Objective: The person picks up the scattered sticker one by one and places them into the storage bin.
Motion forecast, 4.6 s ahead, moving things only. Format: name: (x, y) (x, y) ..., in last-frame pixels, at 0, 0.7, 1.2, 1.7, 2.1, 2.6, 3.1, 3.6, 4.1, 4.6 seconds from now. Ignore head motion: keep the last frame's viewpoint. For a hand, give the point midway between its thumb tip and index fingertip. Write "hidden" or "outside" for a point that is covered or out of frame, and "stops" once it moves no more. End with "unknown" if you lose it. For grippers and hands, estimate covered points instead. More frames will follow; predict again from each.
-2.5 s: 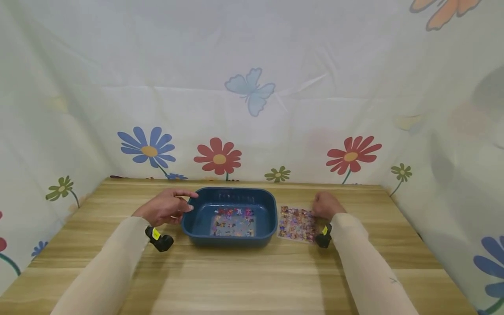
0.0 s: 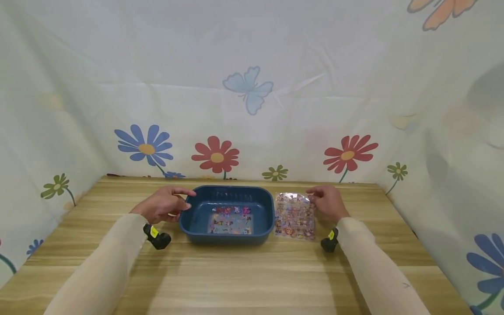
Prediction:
clear sheet of small colorful stickers: (295, 213) (298, 211) (301, 206) (299, 205) (296, 204) (283, 204) (273, 205) (264, 206) (259, 205) (252, 205)
right hand: (302, 194) (305, 193) (307, 191) (305, 188) (301, 186) (292, 187) (284, 186) (276, 187) (270, 187) (265, 187)

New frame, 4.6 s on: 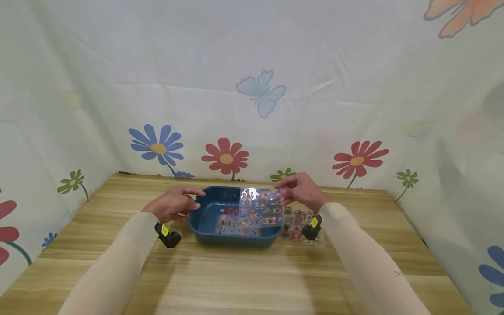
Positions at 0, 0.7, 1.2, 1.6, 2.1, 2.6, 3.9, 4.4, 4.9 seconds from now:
clear sheet of small colorful stickers: (261, 207) (254, 208) (248, 209) (244, 211) (240, 213) (238, 214) (237, 217) stops
right hand: (273, 189) (265, 191) (260, 190) (256, 192) (251, 193) (249, 194) (248, 198) (249, 200) (250, 203)

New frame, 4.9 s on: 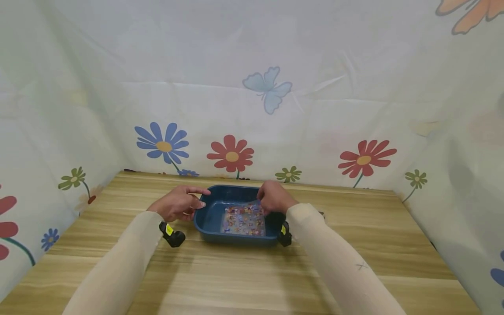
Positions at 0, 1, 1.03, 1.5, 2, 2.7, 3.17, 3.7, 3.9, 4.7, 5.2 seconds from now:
right hand: (255, 203) (262, 203) (262, 203) (260, 197) (268, 192) (284, 192) (295, 194) (307, 198) (312, 201) (320, 211) (317, 213)

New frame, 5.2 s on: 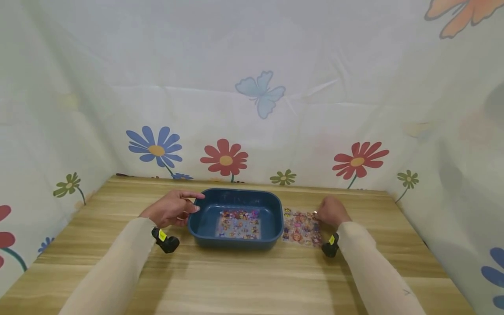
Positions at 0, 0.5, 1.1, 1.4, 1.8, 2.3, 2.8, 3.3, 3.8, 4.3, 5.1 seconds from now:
clear sheet of pink and yellow stickers: (302, 227) (301, 225) (302, 223) (302, 219) (306, 214) (308, 207) (308, 203) (301, 205) (294, 207) (286, 208) (275, 210)
right hand: (313, 215) (311, 213) (311, 208) (312, 202) (314, 193) (318, 188) (317, 186) (310, 187) (303, 189) (296, 190) (285, 189)

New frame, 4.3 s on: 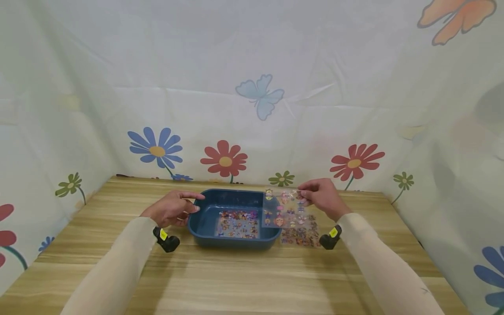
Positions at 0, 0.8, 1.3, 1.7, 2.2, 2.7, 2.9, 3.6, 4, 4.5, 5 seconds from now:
clear sheet of pink and yellow stickers: (284, 208) (274, 210) (268, 208) (264, 208) (259, 209) (253, 209) (251, 210) (243, 213) (239, 217) stops
right hand: (294, 190) (283, 190) (278, 189) (275, 189) (270, 189) (264, 189) (262, 189) (253, 192) (249, 196) stops

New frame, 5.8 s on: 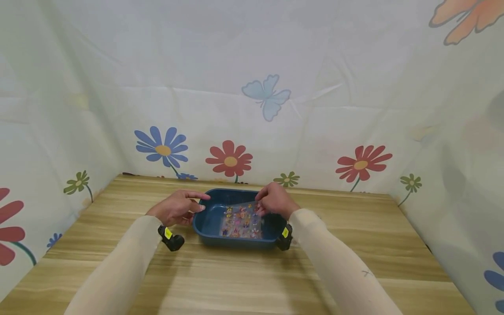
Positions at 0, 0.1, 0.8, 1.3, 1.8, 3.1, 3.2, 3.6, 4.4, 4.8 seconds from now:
right hand: (252, 200) (251, 201) (252, 203) (255, 202) (258, 198) (281, 198) (283, 198) (293, 200) (314, 211) (314, 218)

